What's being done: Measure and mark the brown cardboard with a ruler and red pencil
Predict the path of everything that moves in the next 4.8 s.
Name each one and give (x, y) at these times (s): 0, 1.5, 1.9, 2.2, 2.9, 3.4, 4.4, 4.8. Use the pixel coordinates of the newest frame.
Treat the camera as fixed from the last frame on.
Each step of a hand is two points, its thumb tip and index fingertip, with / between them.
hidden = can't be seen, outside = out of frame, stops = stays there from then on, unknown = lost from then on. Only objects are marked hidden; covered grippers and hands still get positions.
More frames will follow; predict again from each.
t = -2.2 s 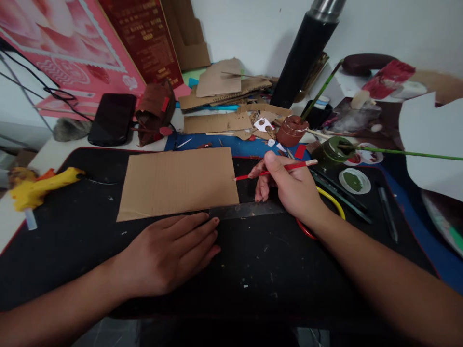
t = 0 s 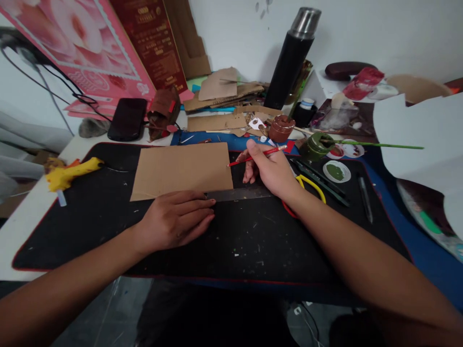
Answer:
left hand: (211, 215)/(217, 213) (207, 204)/(217, 199) (205, 201)/(214, 197) (206, 197)/(214, 199) (208, 196)/(215, 194) (209, 196)/(211, 194) (204, 223)/(219, 213) (203, 225)/(218, 213)

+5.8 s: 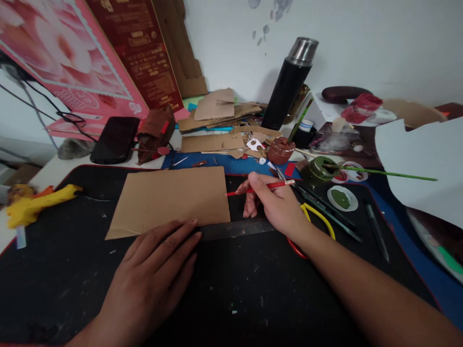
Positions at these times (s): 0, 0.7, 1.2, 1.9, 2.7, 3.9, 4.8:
red pencil: (259, 188) (259, 190) (258, 190) (236, 213) stops
left hand: (189, 251)/(201, 234) (195, 263)/(207, 249) stops
right hand: (246, 171)/(236, 195) (245, 174)/(238, 197) (244, 172)/(238, 196) (217, 199)/(216, 225) (214, 202)/(213, 227) stops

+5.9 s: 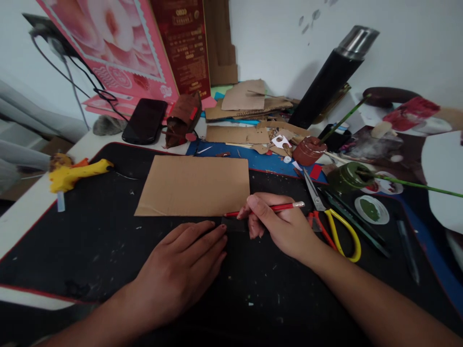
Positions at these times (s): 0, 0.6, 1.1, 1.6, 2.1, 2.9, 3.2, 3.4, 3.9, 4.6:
clear plastic ruler: (237, 225) (242, 225) (244, 223) (255, 231) (254, 236) (189, 236) (211, 211) (214, 215) (215, 208) (216, 203)
red pencil: (264, 209) (293, 193) (302, 191) (307, 189) (303, 190) (296, 197) (289, 197) (288, 196) (287, 192) (280, 178)
left hand: (220, 251)/(230, 242) (219, 252)/(229, 245) (221, 243)/(231, 229) (227, 246)/(238, 236) (224, 240)/(228, 233) (186, 169)/(189, 167) (211, 155)/(215, 151) (211, 170)/(215, 160) (208, 207)/(223, 188) (212, 209)/(220, 183)
right hand: (246, 195)/(241, 221) (280, 174)/(264, 197) (292, 170)/(272, 194) (302, 168)/(275, 192) (296, 170)/(273, 193) (288, 177)/(267, 201) (276, 180)/(262, 203) (276, 179)/(262, 203) (274, 175)/(260, 197) (272, 159)/(259, 182)

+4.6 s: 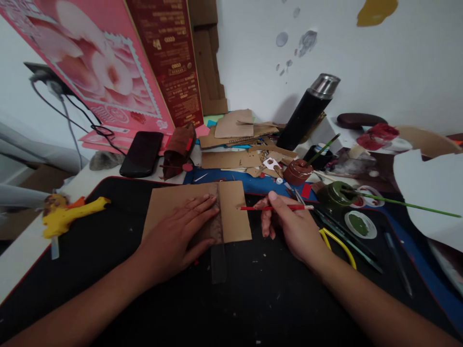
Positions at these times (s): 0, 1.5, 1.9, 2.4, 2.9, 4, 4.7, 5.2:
red pencil: (275, 207) (254, 194) stops
left hand: (213, 239)/(219, 211) (214, 235)/(220, 201) stops
right hand: (266, 191)/(256, 211) (247, 177)/(236, 198) (246, 177)/(236, 195) (245, 179)/(234, 196) stops

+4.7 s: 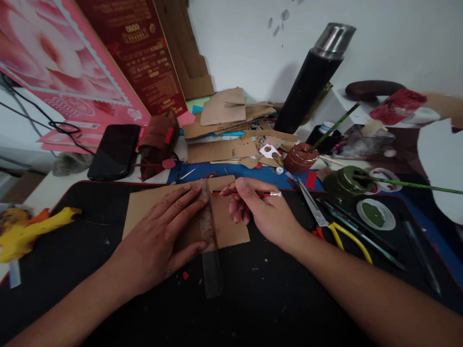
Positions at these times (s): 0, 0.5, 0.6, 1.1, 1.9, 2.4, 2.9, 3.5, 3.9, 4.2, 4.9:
red pencil: (246, 193) (246, 194) (246, 193) (246, 193) (244, 188) (243, 186) (237, 185) (237, 188) (240, 201) (246, 218) (248, 269)
right hand: (234, 177)/(223, 196) (233, 177)/(222, 197) (231, 177)/(222, 199) (233, 178)/(222, 199) (236, 169)/(222, 191) (233, 170)/(227, 187) (229, 174)/(221, 188) (226, 177)/(221, 191) (230, 185)/(223, 206) (229, 202)/(228, 227) (206, 262)/(237, 279)

